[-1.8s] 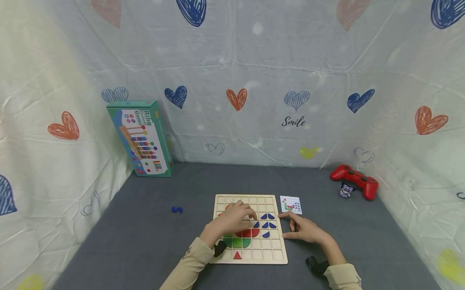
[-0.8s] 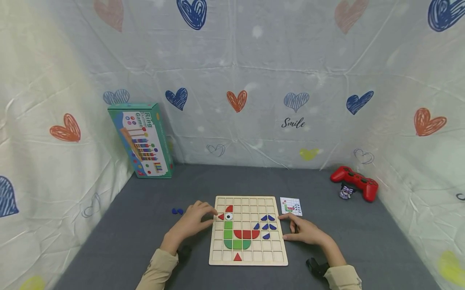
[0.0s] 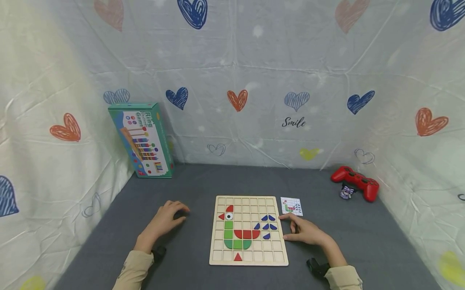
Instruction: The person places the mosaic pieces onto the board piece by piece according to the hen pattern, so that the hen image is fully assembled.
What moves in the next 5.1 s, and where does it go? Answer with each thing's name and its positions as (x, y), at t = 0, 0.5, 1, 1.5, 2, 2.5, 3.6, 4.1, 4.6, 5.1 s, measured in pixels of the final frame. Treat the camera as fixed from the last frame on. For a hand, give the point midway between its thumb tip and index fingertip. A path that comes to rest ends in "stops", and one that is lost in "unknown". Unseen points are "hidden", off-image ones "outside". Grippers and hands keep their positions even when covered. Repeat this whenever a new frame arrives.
blue semicircle mosaic piece: (175, 211) (175, 211) (175, 212) (177, 215) (186, 215) (203, 215) (233, 218) (247, 221) (259, 225) (272, 230)
left hand: (186, 216) (177, 214) (173, 215) (175, 219) (187, 217) (203, 217) (235, 220) (248, 224) (261, 229) (273, 233)

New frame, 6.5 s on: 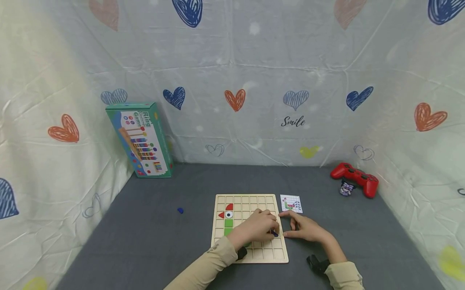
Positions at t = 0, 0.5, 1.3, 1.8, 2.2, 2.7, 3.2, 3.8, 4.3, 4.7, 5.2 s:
blue semicircle mosaic piece: (180, 210) (180, 210) (180, 210) (180, 210) (180, 210) (180, 210) (180, 210) (181, 210) (185, 210) (195, 212) (209, 215)
left hand: (274, 237) (266, 232) (241, 226) (221, 223) (205, 220) (186, 214) (179, 213) (185, 213) (188, 213) (196, 214) (211, 216)

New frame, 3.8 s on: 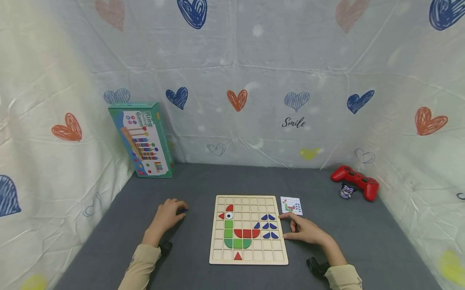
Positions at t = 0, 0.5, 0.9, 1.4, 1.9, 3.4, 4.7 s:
blue semicircle mosaic piece: (182, 210) (186, 211) (196, 213) (210, 216) (223, 220) (264, 237) (276, 245)
left hand: (185, 213) (188, 213) (197, 214) (211, 217) (224, 221) (266, 240) (276, 248)

